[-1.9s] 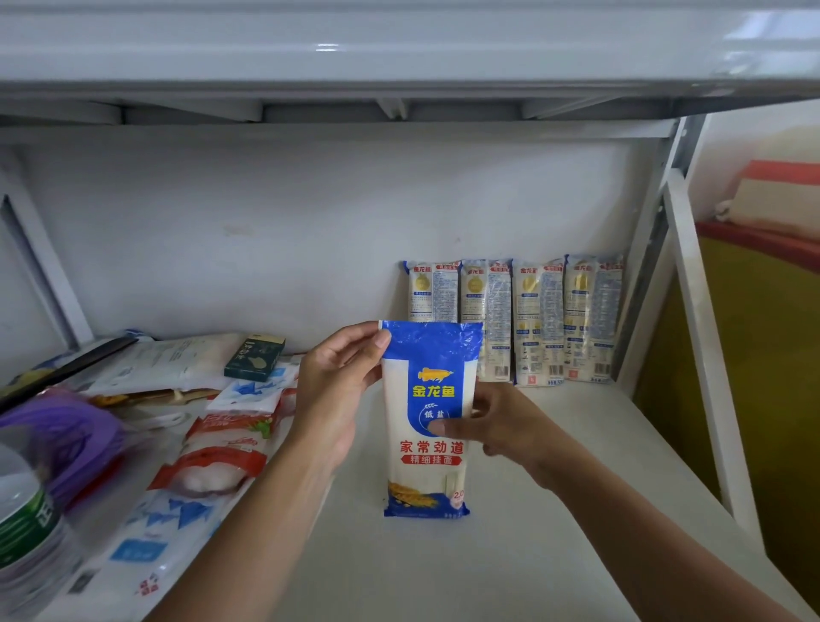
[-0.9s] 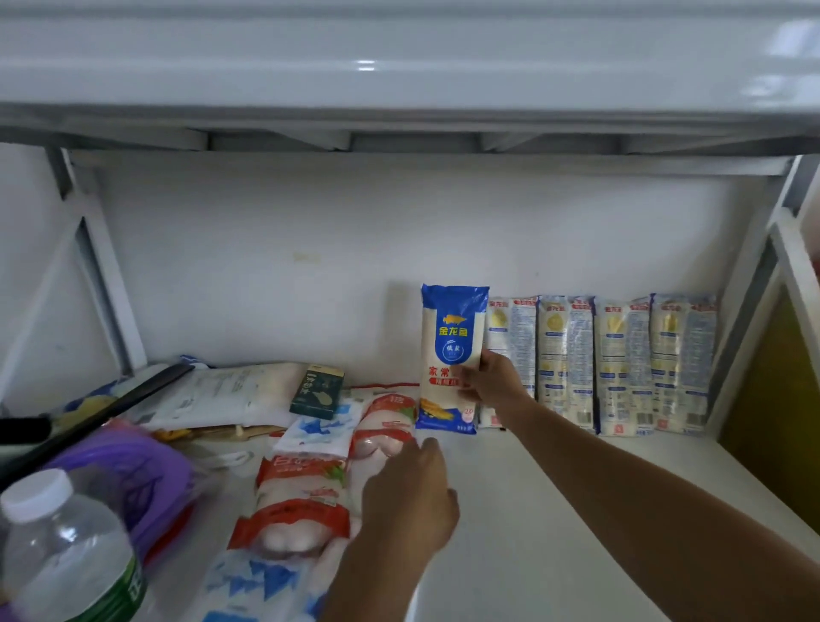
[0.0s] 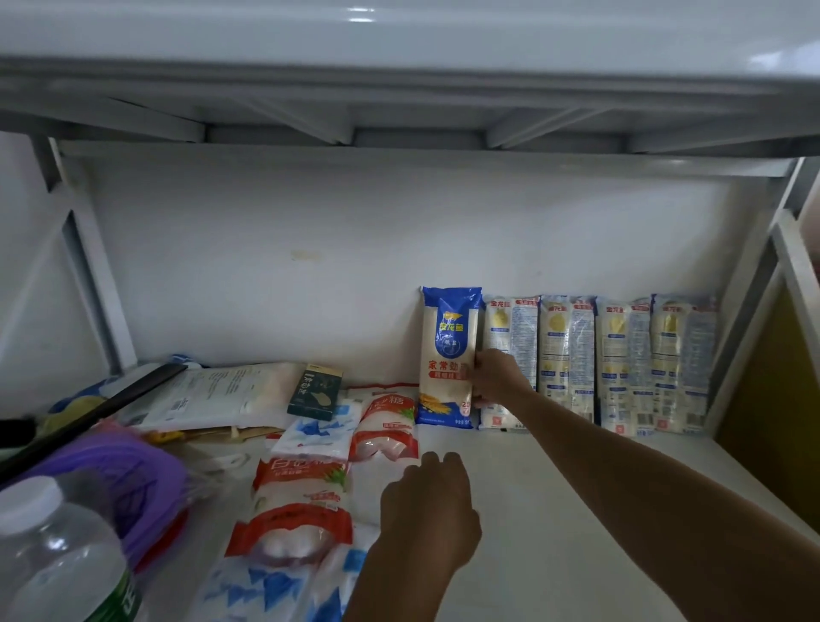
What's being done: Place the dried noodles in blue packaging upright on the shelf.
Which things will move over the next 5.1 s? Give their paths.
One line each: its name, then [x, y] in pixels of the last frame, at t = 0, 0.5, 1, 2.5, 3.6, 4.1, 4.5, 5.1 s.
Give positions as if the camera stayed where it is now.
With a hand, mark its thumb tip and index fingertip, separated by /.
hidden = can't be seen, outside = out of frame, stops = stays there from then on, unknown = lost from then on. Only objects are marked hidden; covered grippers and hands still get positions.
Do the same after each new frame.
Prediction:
blue and white noodle packet: [511, 346] [511, 346] [509, 362] [569, 471] [594, 501] [609, 505] [619, 510] [616, 507]
left hand: [477, 508]/[459, 461] [477, 511]/[460, 478] [476, 511]/[462, 474] [543, 417]/[520, 404] [515, 372]/[510, 396] [530, 376]/[527, 406] [546, 379]/[546, 381] [542, 387]/[540, 382]
right hand: [465, 368]/[467, 369] [515, 379]/[529, 359] [513, 376]/[518, 377] [573, 413]/[571, 393] [625, 380]/[609, 382] [618, 378]/[609, 413] [625, 380]/[630, 384] [627, 387]/[623, 378]

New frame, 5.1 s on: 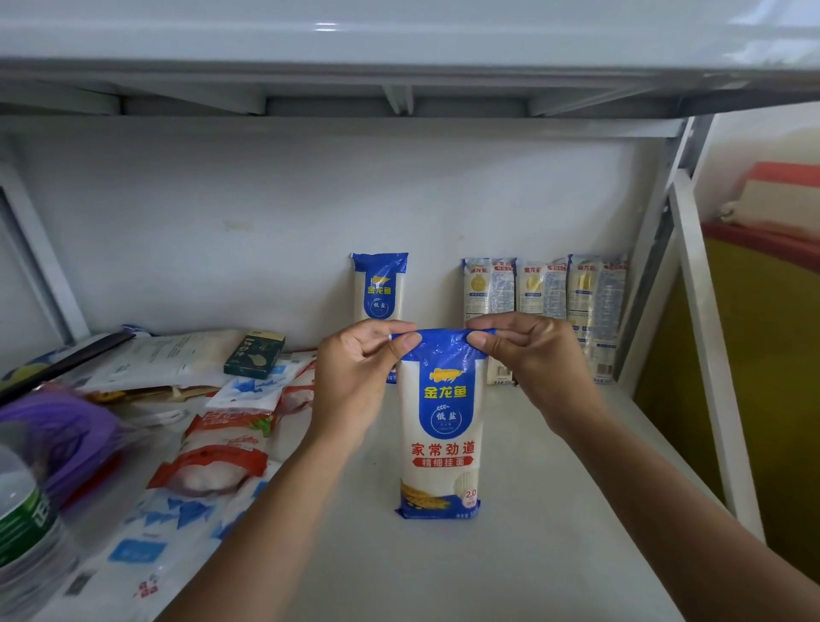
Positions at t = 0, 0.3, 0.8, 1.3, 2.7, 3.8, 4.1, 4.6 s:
blue and white noodle packet: [442, 425] [440, 420] [423, 414] [427, 337] [414, 312] [416, 313] stops
left hand: [408, 332]/[408, 328] [409, 335]/[397, 317] [403, 349]/[393, 333] [357, 353]/[352, 331] [356, 374]/[359, 358] [382, 367]/[362, 329] [384, 361]/[363, 321] [391, 336]/[369, 320]
right hand: [479, 330]/[477, 322] [477, 330]/[474, 316] [430, 433]/[431, 413] [437, 352]/[445, 341] [413, 377]/[432, 335] [434, 335]/[434, 334] [436, 332]/[436, 329] [425, 324]/[436, 327]

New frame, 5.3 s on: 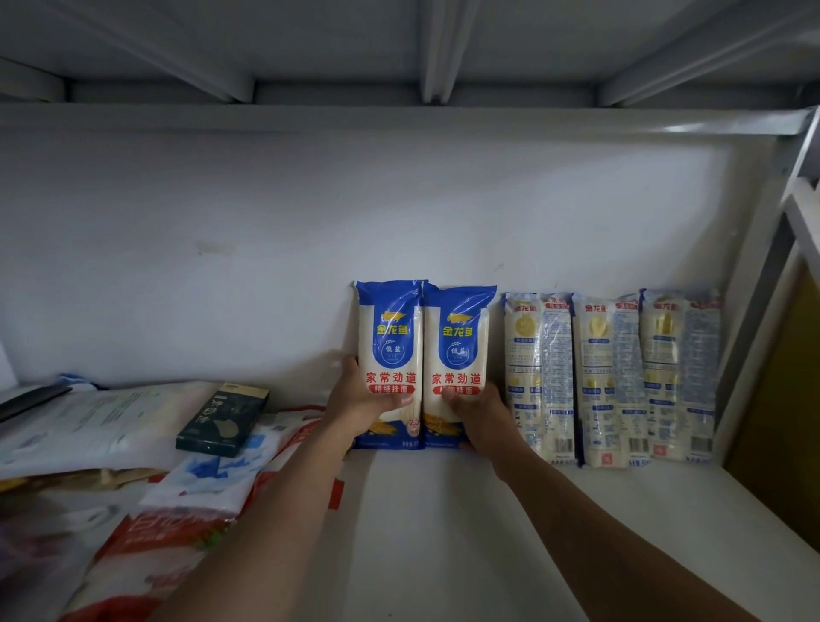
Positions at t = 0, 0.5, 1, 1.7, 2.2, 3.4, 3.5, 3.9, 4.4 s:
blue and white noodle packet: [456, 365] [459, 370] [456, 371] [485, 372] stops
blue and white noodle packet: [539, 377] [539, 377] [539, 377] [539, 377] [543, 380] outside outside outside outside
left hand: [411, 394]/[374, 366] [407, 404]/[375, 372] [406, 407]/[374, 372] [509, 502]/[428, 413] [508, 547]/[453, 441] [502, 480]/[504, 467] [525, 489]/[520, 464] [524, 437]/[512, 434] [474, 420]/[470, 409]
right hand: [444, 387]/[462, 386] [445, 389]/[458, 386] [441, 391]/[457, 387] [539, 434]/[553, 410] [530, 416]/[552, 396] [573, 485]/[564, 424] [595, 474]/[575, 429] [663, 434]/[635, 439] [665, 445]/[623, 434]

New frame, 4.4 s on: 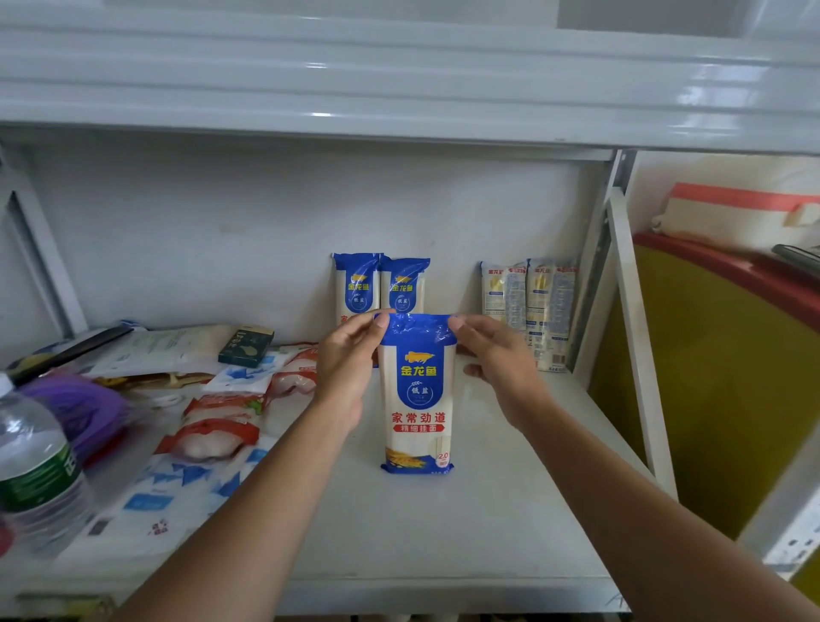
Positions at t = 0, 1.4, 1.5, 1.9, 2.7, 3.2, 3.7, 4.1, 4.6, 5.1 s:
blue and white noodle packet: [418, 394] [442, 312] [442, 312] [441, 311] stops
blue and white noodle packet: [504, 308] [504, 308] [504, 308] [504, 308] [504, 308] [498, 315] [497, 332] [473, 373] stops
left hand: [383, 315]/[385, 314] [373, 330]/[369, 317] [379, 331]/[373, 318] [396, 339]/[388, 327] [417, 343]/[404, 331] [418, 361]/[407, 344] [437, 371]/[438, 341] [477, 362]/[466, 351] [454, 316]/[452, 320] [437, 304]/[448, 313]
right hand: [454, 320]/[450, 322] [448, 314]/[453, 315] [448, 312]/[454, 314] [445, 311]/[451, 313] [496, 347]/[517, 325] [489, 331]/[509, 315] [487, 351]/[501, 323] [463, 390]/[470, 351] [482, 323]/[485, 320] [494, 309]/[486, 324]

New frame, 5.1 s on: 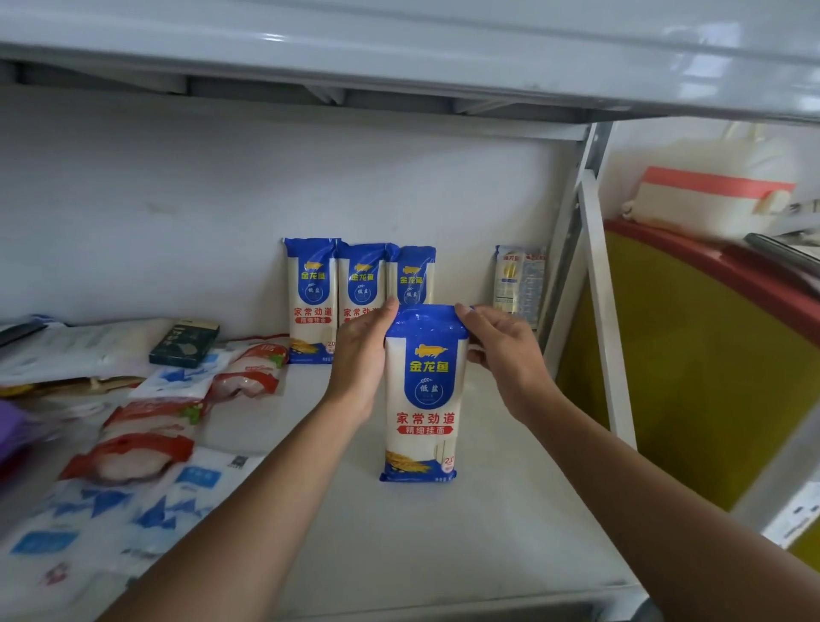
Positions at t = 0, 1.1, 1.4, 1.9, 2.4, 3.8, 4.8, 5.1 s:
blue and white noodle packet: [424, 394] [461, 306] [445, 296] [447, 297] [460, 300] stops
blue and white noodle packet: [518, 290] [518, 290] [518, 290] [518, 290] [518, 290] [466, 375] [399, 430] [401, 431]
left hand: [394, 299]/[406, 309] [378, 343]/[365, 319] [376, 349]/[361, 325] [390, 364]/[377, 335] [404, 373]/[390, 340] [445, 389]/[431, 356] [388, 340]/[386, 340] [365, 329]/[372, 334]
right hand: [458, 305]/[449, 320] [462, 320]/[469, 318] [448, 307]/[456, 313] [450, 311]/[453, 312] [503, 325]/[509, 311] [469, 400]/[472, 371] [443, 347]/[436, 346] [445, 338]/[444, 357]

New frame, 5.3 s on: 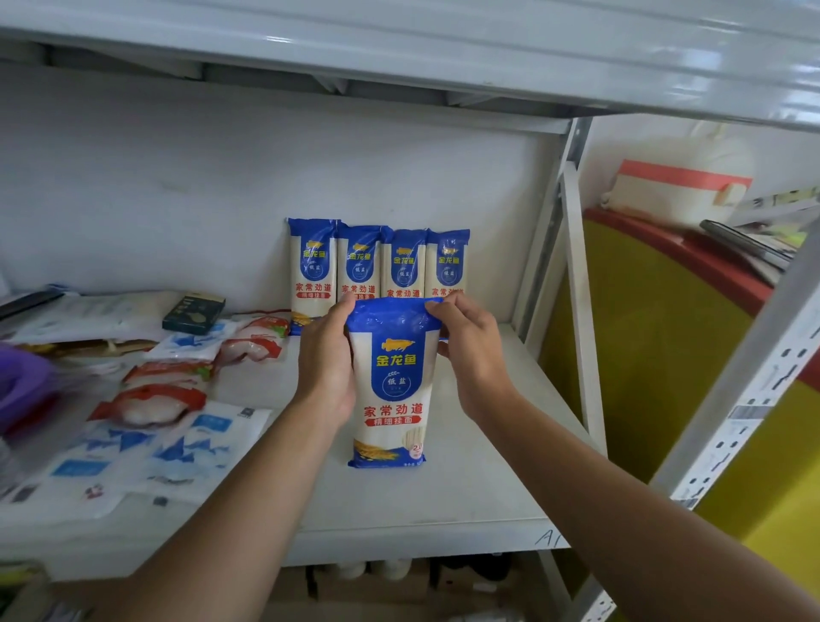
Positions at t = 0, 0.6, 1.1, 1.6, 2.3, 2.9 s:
blue and white noodle packet: [392, 382] [389, 379] [414, 366] [492, 330] [495, 291] [489, 289]
left hand: [353, 292]/[359, 293] [343, 293]/[345, 296] [345, 291]/[357, 302] [391, 287]/[399, 301] [415, 291]/[408, 280] [426, 299]/[417, 283]
right hand: [431, 300]/[427, 305] [392, 391]/[397, 365] [412, 370]/[419, 358] [490, 333]/[498, 325] [493, 290]/[500, 284] [486, 285]/[493, 280]

